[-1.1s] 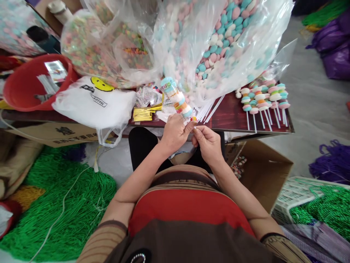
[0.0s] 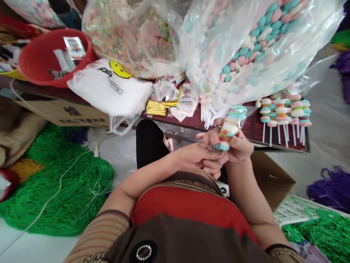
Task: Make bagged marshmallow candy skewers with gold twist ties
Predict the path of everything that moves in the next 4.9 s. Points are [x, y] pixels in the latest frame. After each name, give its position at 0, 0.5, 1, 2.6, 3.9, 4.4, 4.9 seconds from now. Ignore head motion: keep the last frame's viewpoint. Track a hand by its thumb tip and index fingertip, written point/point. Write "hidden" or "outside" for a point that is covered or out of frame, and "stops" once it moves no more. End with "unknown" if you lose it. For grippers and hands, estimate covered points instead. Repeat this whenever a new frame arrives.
bagged marshmallow skewer with blue tip: [230, 128] [223, 118] [154, 88] [179, 93] [194, 96] [192, 101] [190, 105]
gold twist tie: hidden hidden hidden [179, 109] [187, 113] [187, 119] [197, 114]
left hand: [227, 150]/[215, 160] [208, 129]/[206, 139] [158, 101]/[160, 112] [176, 104]/[173, 116] [185, 113]/[182, 123] [183, 102]/[192, 97] [184, 103]/[193, 125]
right hand: [231, 134]/[209, 123] [208, 122]/[207, 114] [181, 94]/[178, 95] [181, 112]/[180, 113] [189, 114]/[188, 120] [191, 118]/[191, 123] [199, 114]/[199, 120]

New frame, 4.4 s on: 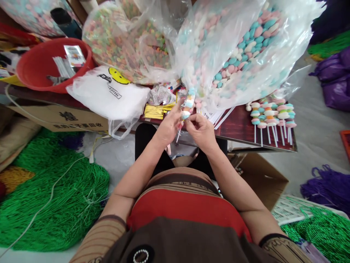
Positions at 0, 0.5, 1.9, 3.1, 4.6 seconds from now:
bagged marshmallow skewer with blue tip: [189, 104] [186, 108] [269, 184] hidden hidden
marshmallow skewer with white tip: [255, 113] [255, 113] [255, 113] [229, 129] [223, 125]
gold twist tie: [184, 121] [193, 117] hidden hidden hidden
left hand: [180, 105]/[188, 101] [181, 106]/[190, 127] [198, 131]/[201, 128] [217, 109]/[218, 101] [177, 92]/[178, 96]
right hand: [188, 121]/[188, 125] [195, 117]/[195, 122] [265, 179]/[270, 186] [232, 148]/[232, 151] [219, 139]/[216, 143]

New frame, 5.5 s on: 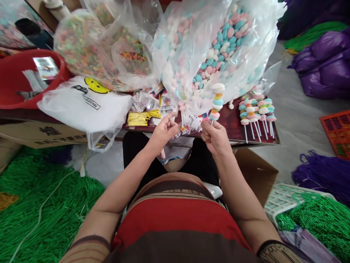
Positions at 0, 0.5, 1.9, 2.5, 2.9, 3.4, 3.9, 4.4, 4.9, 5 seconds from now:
marshmallow skewer with white tip: [217, 103] [211, 109] [206, 134] [207, 144] [206, 140] [199, 143] [195, 143] [193, 136] [184, 134] [184, 133]
small clear printed candy bag: [190, 123] [192, 127] [179, 127] [184, 134] [184, 134] [188, 140] [187, 139] [189, 133] [179, 131] [180, 130]
right hand: [199, 121]/[207, 129] [199, 128]/[202, 132] [216, 148]/[212, 155] [222, 151]/[218, 150] [226, 147]/[221, 148] [219, 148]/[216, 150] [214, 150]/[213, 152] [207, 150]/[204, 149] [199, 148]/[193, 149] [197, 148]/[191, 149]

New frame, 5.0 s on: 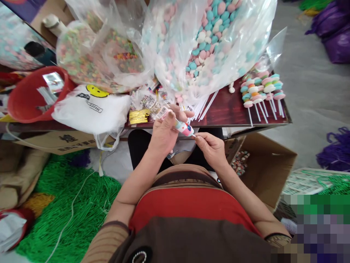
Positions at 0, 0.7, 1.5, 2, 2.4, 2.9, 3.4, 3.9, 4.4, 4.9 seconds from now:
marshmallow skewer with white tip: [176, 123] [176, 107] [177, 106] [172, 109] [177, 105] [180, 105] [178, 104] [175, 111] [171, 118] [175, 120]
small clear printed candy bag: [174, 121] [175, 106] [177, 106] [172, 109] [177, 105] [180, 105] [178, 104] [175, 111] [171, 118] [175, 120]
left hand: [175, 112]/[178, 111] [172, 117]/[180, 106] [173, 117]/[186, 115] [174, 114]/[186, 118] [192, 123]/[186, 124] [186, 127]/[183, 133] [182, 123]/[180, 128] [169, 107]/[176, 109] [171, 108]/[173, 111] [178, 113]/[178, 114]
right hand: [195, 137]/[190, 139] [192, 135]/[186, 136] [189, 132]/[184, 137] [189, 132]/[188, 117] [190, 131]/[187, 119] [190, 129]/[186, 122] [191, 131]/[186, 122] [192, 132]/[184, 128] [190, 130]/[185, 128] [183, 128]/[183, 126]

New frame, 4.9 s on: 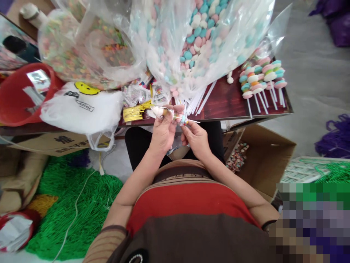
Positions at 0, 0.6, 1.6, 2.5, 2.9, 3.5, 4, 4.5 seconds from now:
marshmallow skewer with white tip: [170, 115] [180, 112] [159, 110] [173, 104] [170, 103] [200, 118] [207, 120] [168, 105]
small clear printed candy bag: [170, 115] [179, 112] [159, 110] [173, 104] [170, 103] [200, 116] [209, 118] [168, 103]
left hand: [172, 108]/[172, 110] [184, 107]/[182, 105] [154, 97]/[161, 101] [182, 117]/[183, 123] [183, 108]/[183, 102] [197, 137]/[197, 144] [197, 132]/[197, 141] [167, 117]/[167, 125]
right hand: [179, 124]/[179, 122] [198, 117]/[189, 118] [194, 123]/[191, 120] [189, 128]/[183, 116] [185, 131]/[180, 122] [202, 117]/[186, 114] [202, 125]/[197, 116] [179, 112]/[178, 109]

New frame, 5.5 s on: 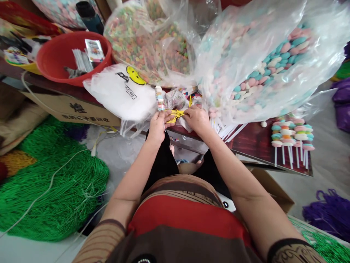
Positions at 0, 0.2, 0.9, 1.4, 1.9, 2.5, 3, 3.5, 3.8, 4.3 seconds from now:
marshmallow skewer with white tip: [160, 99] [161, 100] [162, 100] [195, 104] [200, 103] [225, 126] [211, 112] [209, 114] [202, 145] [210, 140]
small clear printed candy bag: [160, 99] [161, 99] [162, 99] [195, 103] [200, 102] [226, 124] [212, 111] [210, 112] [202, 147] [209, 141]
gold twist tie: [180, 113] [181, 113] [185, 112] [192, 119] [196, 121] [208, 140] [203, 129] [204, 130] [213, 128] [214, 131]
left hand: [164, 106]/[166, 111] [166, 106]/[166, 111] [165, 109]/[167, 112] [192, 118]/[189, 125] [194, 117]/[194, 127] [207, 135]/[202, 147] [204, 123]/[200, 137] unknown
right hand: [185, 114]/[184, 116] [186, 112]/[183, 115] [192, 107]/[189, 106] [195, 120]/[191, 122] [198, 122]/[196, 125] [211, 141]/[201, 132] [205, 129]/[205, 134] [205, 132]/[207, 134] [215, 127]/[214, 131] [215, 133]/[214, 137]

